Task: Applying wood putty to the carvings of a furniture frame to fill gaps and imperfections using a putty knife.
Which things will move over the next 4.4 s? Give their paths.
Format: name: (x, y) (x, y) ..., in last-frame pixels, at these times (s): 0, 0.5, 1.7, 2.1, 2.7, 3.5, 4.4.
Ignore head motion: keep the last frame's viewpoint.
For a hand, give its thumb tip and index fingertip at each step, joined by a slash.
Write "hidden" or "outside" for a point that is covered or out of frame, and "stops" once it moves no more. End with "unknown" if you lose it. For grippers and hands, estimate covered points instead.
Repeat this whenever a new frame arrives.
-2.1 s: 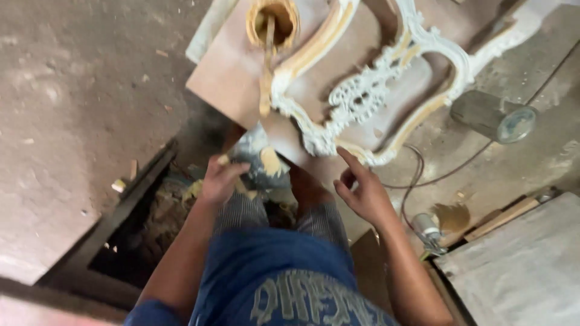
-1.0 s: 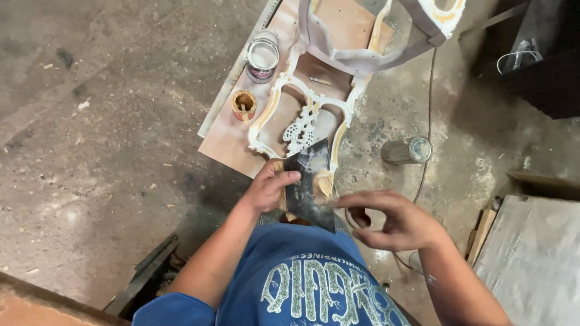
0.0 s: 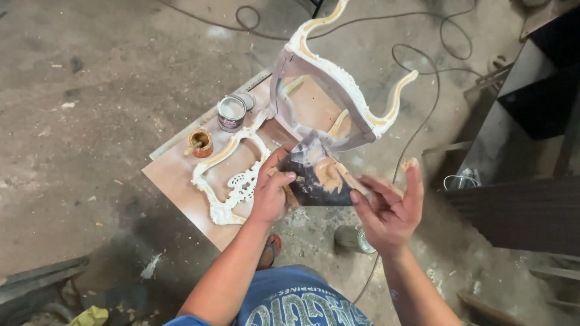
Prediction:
wide metal putty knife loaded with putty: (314, 174) (305, 197) (237, 207) (232, 232) (250, 254) (257, 257) (239, 199)
small dark scraper with wooden grip: (352, 179) (333, 217) (301, 209) (298, 149) (286, 147) (268, 145) (268, 145)
left hand: (293, 175)/(289, 172) (284, 189)/(285, 181) (225, 199)/(219, 190) (221, 233)/(224, 225) (239, 255)/(236, 250) (247, 257)/(250, 252) (232, 199)/(231, 196)
right hand: (349, 199)/(414, 169) (337, 249)/(408, 175) (310, 220)/(307, 193) (305, 161)/(306, 139) (273, 139)/(249, 138) (267, 130)/(243, 136) (267, 188)/(241, 178)

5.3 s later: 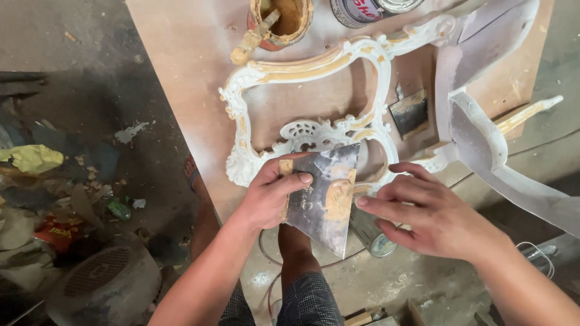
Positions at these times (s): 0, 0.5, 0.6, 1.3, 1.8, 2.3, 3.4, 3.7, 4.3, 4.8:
wide metal putty knife loaded with putty: (320, 195) (331, 183) (324, 178) (291, 210) (289, 217) (286, 224) (285, 226) (285, 227) (282, 228) (279, 229)
left hand: (312, 178)/(321, 156) (323, 166)/(332, 149) (314, 164)/(324, 145) (279, 197)/(291, 184) (278, 203)/(288, 190) (277, 210)/(286, 198) (274, 213)/(283, 199) (276, 216)/(284, 201) (273, 215)/(282, 199) (269, 216)/(278, 201)
right hand: (378, 218)/(360, 202) (420, 254)/(366, 199) (433, 242)/(375, 191) (411, 82)/(371, 57) (417, 67)/(368, 52) (421, 78)/(374, 54) (404, 121)/(387, 81) (391, 141)/(384, 88) (387, 150)/(383, 98) (385, 143)/(386, 92)

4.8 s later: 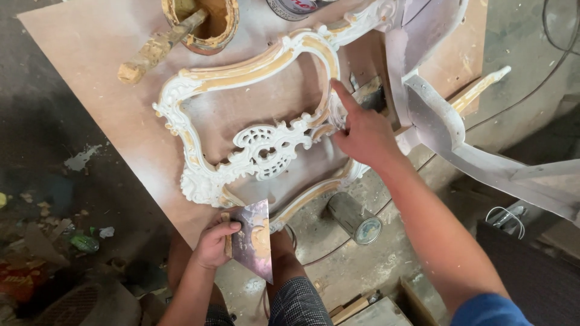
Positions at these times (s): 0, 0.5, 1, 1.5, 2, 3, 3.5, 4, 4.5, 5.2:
wide metal putty knife loaded with putty: (250, 238) (250, 237) (254, 235) (251, 234) (251, 235) (270, 164) (301, 152) (319, 146) (267, 162) (272, 201)
left hand: (238, 227)/(246, 209) (238, 225)/(249, 214) (240, 224)/(249, 215) (237, 223)/(244, 212) (239, 223)/(248, 216) (256, 156)/(263, 158) (284, 141)/(287, 151) (309, 137)/(314, 151) (247, 158)/(249, 154) (258, 191)/(262, 196)
right hand: (341, 135)/(334, 82) (372, 132)/(368, 92) (351, 98)/(380, 58) (334, 87)/(370, 46) (359, 117)/(379, 68) (327, 193)/(330, 157) (322, 208)/(336, 158) (324, 219)/(324, 159) (357, 193)/(354, 155) (368, 167)/(344, 133)

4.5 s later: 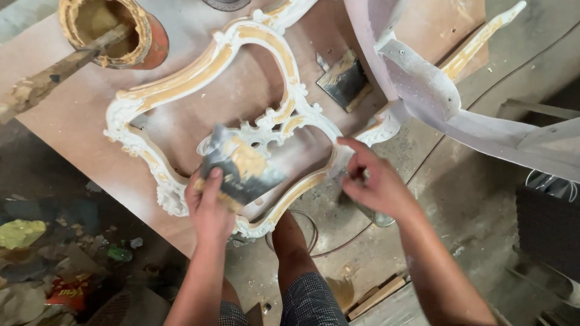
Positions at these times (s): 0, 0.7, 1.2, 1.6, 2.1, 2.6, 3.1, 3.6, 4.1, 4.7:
wide metal putty knife loaded with putty: (238, 169) (248, 209) (248, 214) (250, 214) (252, 215) (244, 219) (233, 218) (234, 218) (248, 265) (317, 291)
left hand: (217, 168)/(218, 164) (231, 201)/(237, 206) (233, 207)/(236, 218) (236, 206)/(239, 213) (237, 208)/(242, 209) (227, 214)/(228, 220) (213, 217)/(211, 217) (215, 220)/(217, 211) (225, 282)/(212, 263) (303, 305)/(308, 288)
right hand: (346, 185)/(337, 144) (357, 155)/(324, 122) (362, 167)/(334, 132) (356, 155)/(322, 123) (360, 173)/(335, 135) (353, 193)/(343, 149) (333, 204)/(344, 158) (347, 208)/(358, 231) (380, 126)/(346, 97) (385, 129)/(345, 159)

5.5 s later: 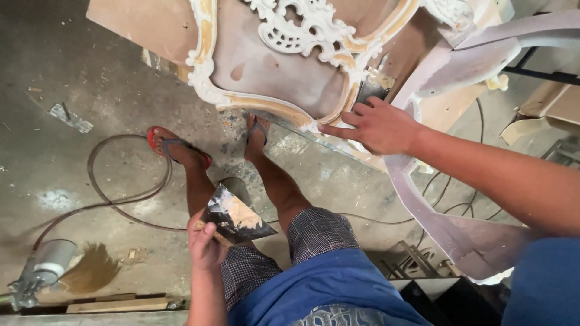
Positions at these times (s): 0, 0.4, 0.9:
wide metal putty knife loaded with putty: (233, 218) (251, 216) (256, 219)
left hand: (213, 223)/(222, 214) (231, 221)/(238, 213) (233, 226)/(241, 217)
right hand: (359, 134)/(323, 128) (356, 130)/(324, 128) (351, 121)/(338, 107)

